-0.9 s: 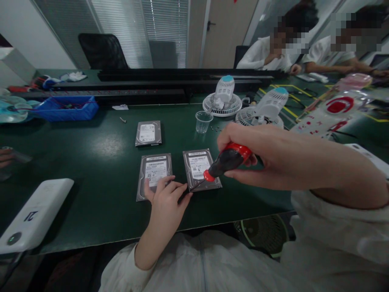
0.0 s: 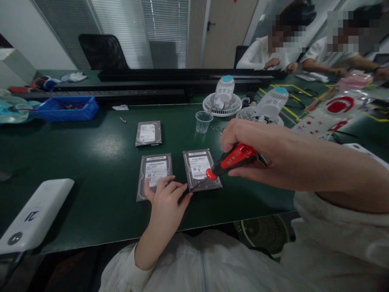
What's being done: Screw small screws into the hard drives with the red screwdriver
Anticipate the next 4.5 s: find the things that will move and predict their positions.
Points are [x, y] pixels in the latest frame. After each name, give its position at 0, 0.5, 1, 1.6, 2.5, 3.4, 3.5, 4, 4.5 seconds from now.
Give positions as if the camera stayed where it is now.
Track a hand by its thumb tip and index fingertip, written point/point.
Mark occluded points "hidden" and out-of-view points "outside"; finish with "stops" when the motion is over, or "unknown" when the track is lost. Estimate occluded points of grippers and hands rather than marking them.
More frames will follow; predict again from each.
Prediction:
red and black screwdriver: hidden hidden hidden hidden hidden [250, 173] [246, 176] [238, 180] [238, 180]
right hand: [231, 166]/[230, 158] [229, 168]/[221, 160] [230, 170]/[220, 152] [234, 170]/[224, 159] [224, 167]/[233, 164] [246, 182]/[248, 181] [242, 184]/[244, 184] [234, 140]/[231, 140] [219, 137]/[221, 133]

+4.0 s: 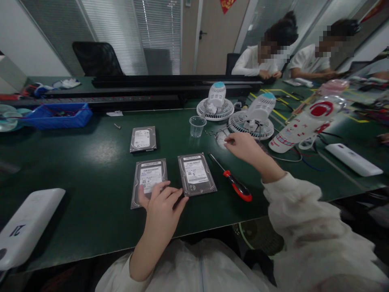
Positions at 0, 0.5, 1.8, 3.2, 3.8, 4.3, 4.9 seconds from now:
small screw: hidden hidden hidden [181, 174] [181, 175] [181, 175] [199, 166]
left hand: [181, 194]/[184, 192] [182, 194]/[185, 192] [181, 194]/[184, 193] [181, 194]/[184, 193] [181, 194]/[185, 193] [170, 181]/[177, 185] [169, 178]/[172, 181]
right hand: [226, 144]/[224, 143] [212, 141]/[214, 137] unknown

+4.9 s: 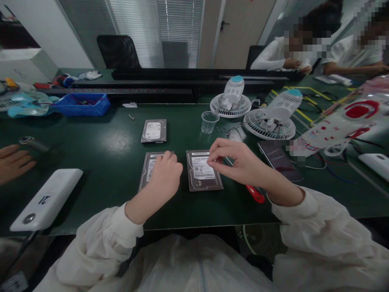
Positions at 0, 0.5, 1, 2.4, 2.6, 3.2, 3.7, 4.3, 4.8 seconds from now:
red and black screwdriver: [252, 190] [252, 190] [252, 190] [252, 190] [252, 190] [252, 190] [252, 190] [245, 178] [264, 152]
small screw: [207, 162] [203, 170] [194, 168] hidden hidden hidden [189, 169] stops
left hand: [176, 172]/[178, 174] [184, 166]/[184, 170] [196, 166]/[192, 173] [180, 167]/[184, 170] [180, 167]/[183, 171] [186, 167]/[186, 170] stops
right hand: [208, 163]/[208, 167] [204, 171]/[204, 172] [196, 169]/[196, 172] [192, 168]/[192, 171] [191, 167]/[192, 170] [189, 168]/[193, 170] [195, 159]/[196, 162] [244, 189]/[249, 179] [271, 159]/[285, 149]

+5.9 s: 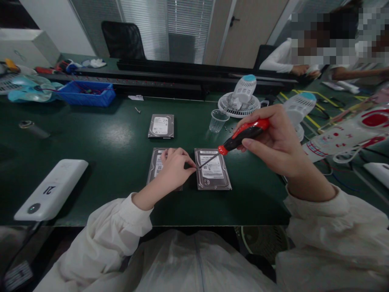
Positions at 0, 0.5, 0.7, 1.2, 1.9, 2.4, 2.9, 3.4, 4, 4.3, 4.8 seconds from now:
red and black screwdriver: [232, 143] [229, 143] [228, 143] [222, 145] [232, 139] [236, 136] [239, 136] [239, 135] [242, 136] [246, 133] [246, 133]
right hand: [238, 144]/[244, 125] [235, 144]/[241, 124] [234, 144]/[238, 124] [222, 146]/[221, 126] [232, 136]/[227, 117] [229, 134]/[231, 113] [228, 133]/[231, 116] [222, 134]/[223, 118] [229, 127]/[225, 121] [236, 131]/[223, 110] [231, 135]/[225, 113]

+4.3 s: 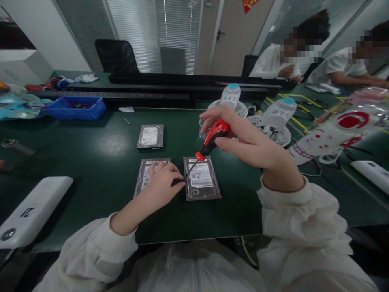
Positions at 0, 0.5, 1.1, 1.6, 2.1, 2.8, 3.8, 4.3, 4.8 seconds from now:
right hand: [212, 141]/[198, 121] [208, 146]/[200, 125] [203, 146]/[201, 130] [202, 150]/[200, 128] [205, 146]/[204, 133] [201, 144]/[205, 129] [204, 143]/[202, 127] [207, 142]/[200, 124] [207, 145]/[194, 124]

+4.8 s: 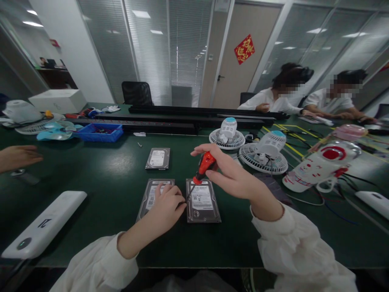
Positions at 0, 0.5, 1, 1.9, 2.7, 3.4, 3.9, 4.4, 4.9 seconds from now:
right hand: [204, 170]/[194, 154] [201, 167]/[195, 149] [195, 167]/[199, 155] [205, 172]/[201, 154] [197, 173]/[199, 160] [195, 175]/[205, 165] [195, 171]/[200, 152] [205, 169]/[198, 157] [200, 176]/[197, 159]

